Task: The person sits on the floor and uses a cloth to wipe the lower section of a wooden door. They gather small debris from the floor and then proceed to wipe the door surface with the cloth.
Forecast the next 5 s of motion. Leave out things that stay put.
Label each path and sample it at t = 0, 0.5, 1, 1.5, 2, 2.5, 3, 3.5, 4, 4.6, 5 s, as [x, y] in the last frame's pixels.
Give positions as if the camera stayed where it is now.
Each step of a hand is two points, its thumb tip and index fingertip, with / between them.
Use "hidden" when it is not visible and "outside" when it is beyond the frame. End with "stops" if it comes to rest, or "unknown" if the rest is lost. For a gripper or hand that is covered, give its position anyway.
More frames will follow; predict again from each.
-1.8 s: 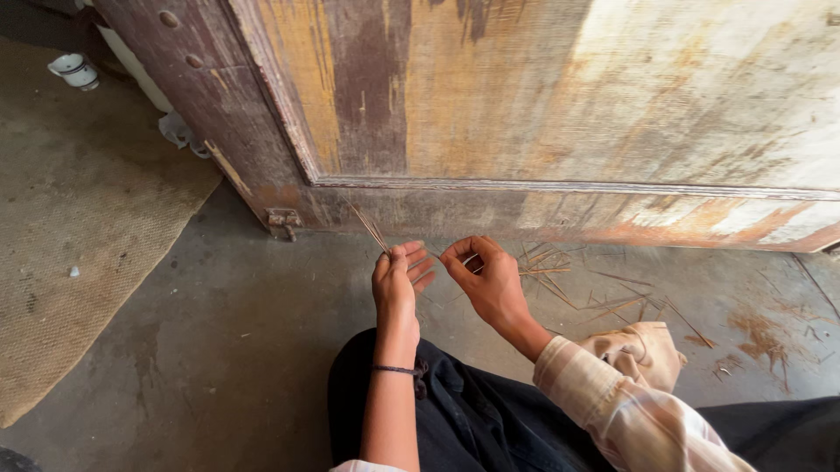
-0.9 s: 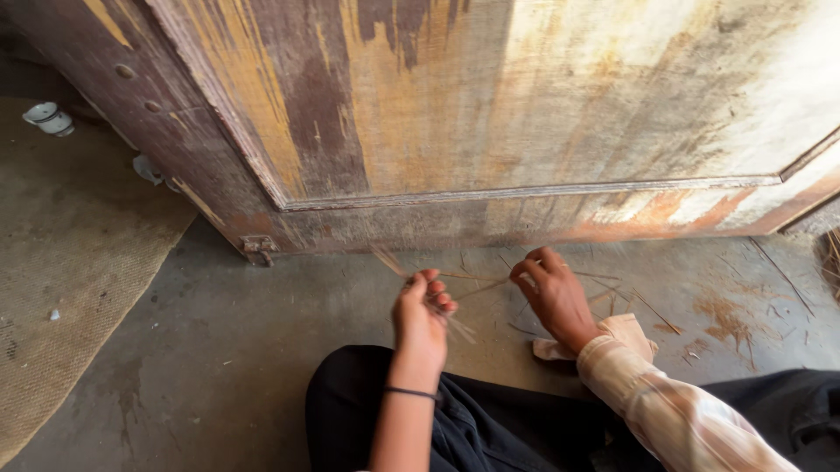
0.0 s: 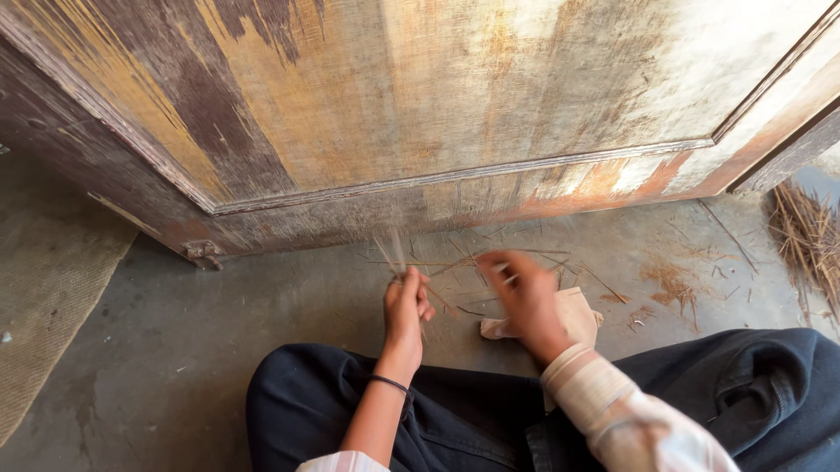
bundle of thin brown twigs: [406, 278] [398, 286] [405, 288] [431, 277] [402, 284] [397, 287] [425, 293] [406, 286] [400, 287] [425, 297] [421, 286]
left hand: [412, 268]/[422, 282] [397, 270]/[406, 280] [408, 272]/[421, 271] [450, 270]/[459, 265] [398, 268]/[413, 268] [401, 269]/[412, 279] [445, 274]/[446, 285] [411, 272]/[424, 279] [407, 274]/[419, 280] [432, 290]/[439, 307] [426, 276]/[437, 292]
right hand: [486, 270]/[486, 259] [544, 350]/[548, 346] [542, 274]/[541, 269] [485, 275]/[485, 267] [511, 276]/[510, 263] [498, 287]/[500, 281] [461, 298]/[463, 293] [585, 275]/[616, 284] [563, 275]/[558, 274] [520, 291]/[495, 286] [508, 306]/[477, 293]

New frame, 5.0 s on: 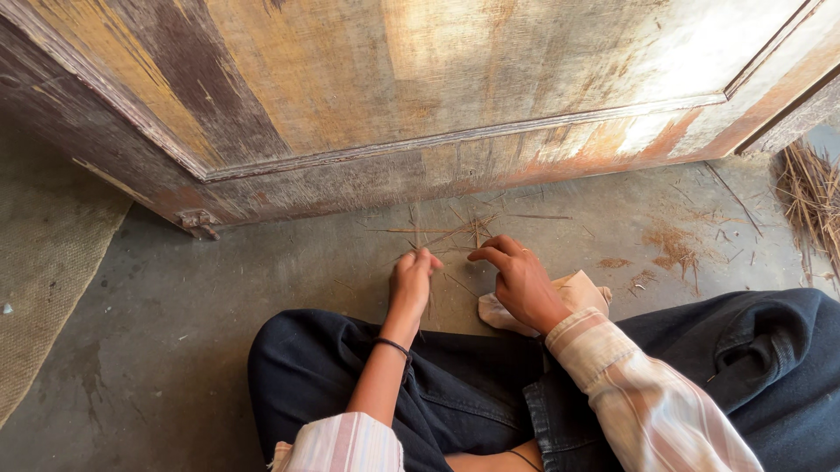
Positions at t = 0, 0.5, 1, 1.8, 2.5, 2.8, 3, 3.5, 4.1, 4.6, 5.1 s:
bundle of thin brown twigs: [419, 258] [382, 251] [376, 257] [400, 265] [381, 260] [404, 261] [401, 258] [382, 248] [391, 240] [384, 242] [401, 249]
loose thin brown twigs: [471, 231] [471, 231] [471, 231] [471, 231] [471, 231] [432, 235] [428, 242] [454, 244] [487, 242] [487, 242] [478, 244]
left hand: [424, 248]/[435, 265] [382, 241]/[402, 247] [372, 244]/[392, 249] [398, 246]/[412, 252] [382, 251]/[401, 251] [413, 255]/[431, 259] [419, 260]/[421, 264] [391, 250]/[382, 239] [400, 233]/[415, 242] [386, 224]/[415, 236] [417, 239]/[424, 242]
right hand: [506, 276]/[475, 263] [487, 293]/[445, 264] [517, 260]/[490, 230] [527, 234]/[536, 231] [467, 259]/[462, 244] [448, 248]/[439, 226] [450, 243]/[446, 235] [469, 224]/[470, 219] [522, 210]/[521, 207] [513, 223]/[511, 210] [483, 259]/[491, 239]

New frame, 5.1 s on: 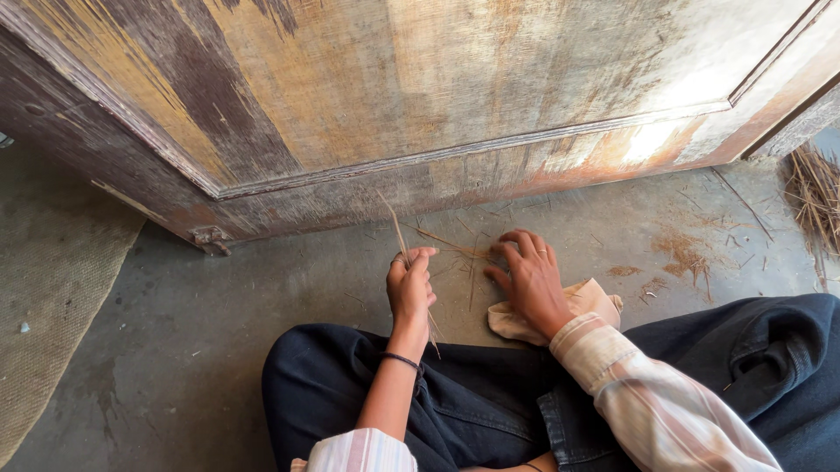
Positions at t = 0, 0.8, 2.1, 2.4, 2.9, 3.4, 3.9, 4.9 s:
bundle of thin brown twigs: [408, 264] [436, 259] [402, 274] [401, 275] [388, 280] [399, 279] [412, 274] [395, 277]
loose thin brown twigs: [484, 257] hidden [490, 264] [483, 261] [479, 245] [479, 245] [466, 262] [445, 269]
left hand: [424, 253]/[431, 256] [455, 251]/[461, 260] [398, 258]/[421, 263] [396, 259]/[419, 263] [378, 259]/[401, 260] [394, 265]/[417, 267] [407, 257]/[430, 256] [389, 262]/[411, 256]
right hand: [490, 272]/[497, 252] [463, 276]/[468, 265] [533, 280]/[515, 287] [502, 297]/[481, 298] [466, 333]/[430, 315] [531, 253]/[522, 215] [498, 262]/[476, 235] [440, 286]/[456, 263]

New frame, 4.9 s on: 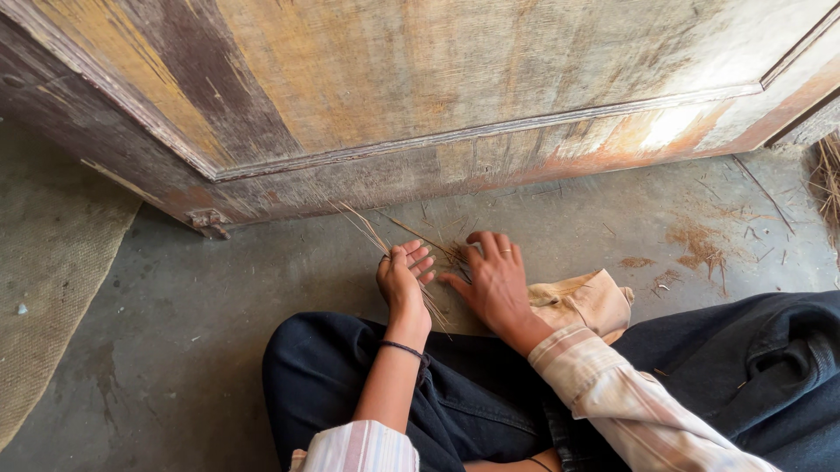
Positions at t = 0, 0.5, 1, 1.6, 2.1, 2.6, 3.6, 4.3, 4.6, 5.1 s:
bundle of thin brown twigs: [400, 265] [401, 266] [405, 261] [427, 253] [443, 252] [422, 255] [401, 259] [401, 262] [397, 269] [388, 269]
loose thin brown twigs: [453, 257] [469, 255] [452, 265] [473, 272] [473, 272] [473, 272] [473, 272] [473, 272] [446, 277] [445, 276]
left hand: [394, 249]/[418, 243] [393, 249]/[415, 248] [412, 235]/[424, 239] [428, 239]/[448, 242] [457, 242]/[464, 244] [434, 246]/[444, 247] [411, 247]/[423, 238] [410, 250]/[421, 239] [401, 248]/[414, 237] [387, 248]/[399, 235]
right hand: [447, 274]/[465, 251] [485, 248]/[491, 243] [465, 267]/[470, 257] [478, 245]/[482, 243] [465, 258]/[458, 243] [506, 236]/[492, 225] [535, 262]/[514, 242] [514, 276]/[494, 267] [491, 307]/[450, 279] [496, 304]/[451, 287]

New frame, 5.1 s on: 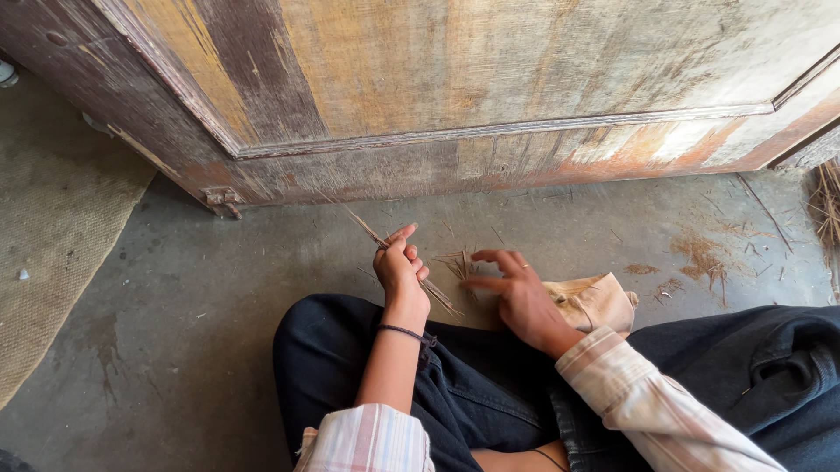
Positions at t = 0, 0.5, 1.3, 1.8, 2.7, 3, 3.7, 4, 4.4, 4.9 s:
bundle of thin brown twigs: [400, 258] [404, 261] [411, 263] [422, 259] [423, 257] [418, 258] [423, 264] [423, 263] [426, 265] [434, 265]
loose thin brown twigs: [458, 267] [462, 277] [455, 277] [484, 257] [488, 264] [480, 265] [475, 271] [475, 271] [464, 274] hidden
left hand: [401, 237]/[413, 226] [406, 238]/[418, 228] [414, 238]/[425, 230] [434, 232]/[438, 233] [421, 232]/[436, 230] [416, 233]/[429, 229] [417, 236]/[431, 231] [418, 236]/[432, 230] [420, 235]/[433, 230] [432, 234]/[444, 236]
right hand: [507, 298]/[464, 279] [495, 281]/[452, 248] [466, 286]/[471, 278] [488, 254]/[491, 252] [515, 253]/[514, 244] [497, 273]/[490, 261] [498, 269]/[478, 253] [490, 263]/[491, 249] [466, 282]/[474, 278] [493, 253]/[500, 253]

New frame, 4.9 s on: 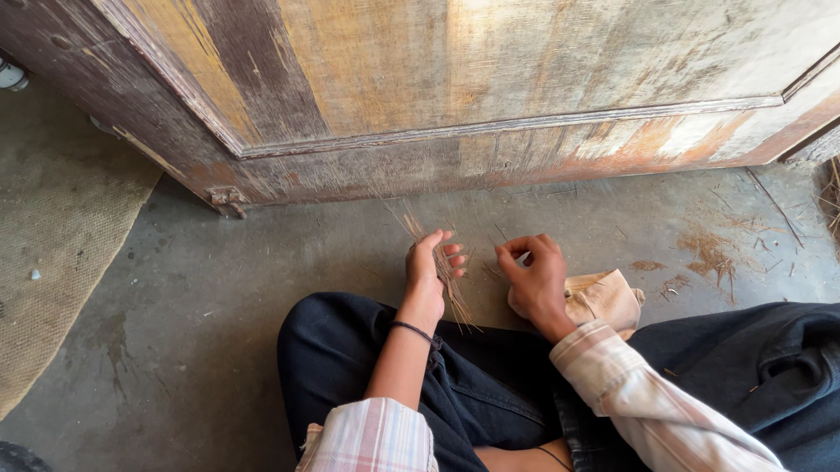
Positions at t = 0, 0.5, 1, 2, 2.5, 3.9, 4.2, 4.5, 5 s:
bundle of thin brown twigs: [440, 264] [450, 270] [421, 263] [353, 252] [336, 252] [339, 253] [346, 256] [357, 257] [378, 251]
left hand: [437, 232]/[449, 234] [453, 239]/[462, 240] [418, 228]/[427, 222] [340, 223]/[348, 216] [313, 228]/[320, 217] [324, 231]/[330, 222] [326, 233]/[333, 222] [342, 226]/[349, 221] [370, 220]/[381, 214]
right hand: [498, 251]/[506, 251] [486, 242]/[480, 235] [510, 270]/[490, 253] [503, 287]/[471, 250] [422, 299]/[383, 275] [416, 222]/[394, 210] [429, 252]/[393, 232] [534, 249]/[505, 231] [540, 235]/[511, 208]

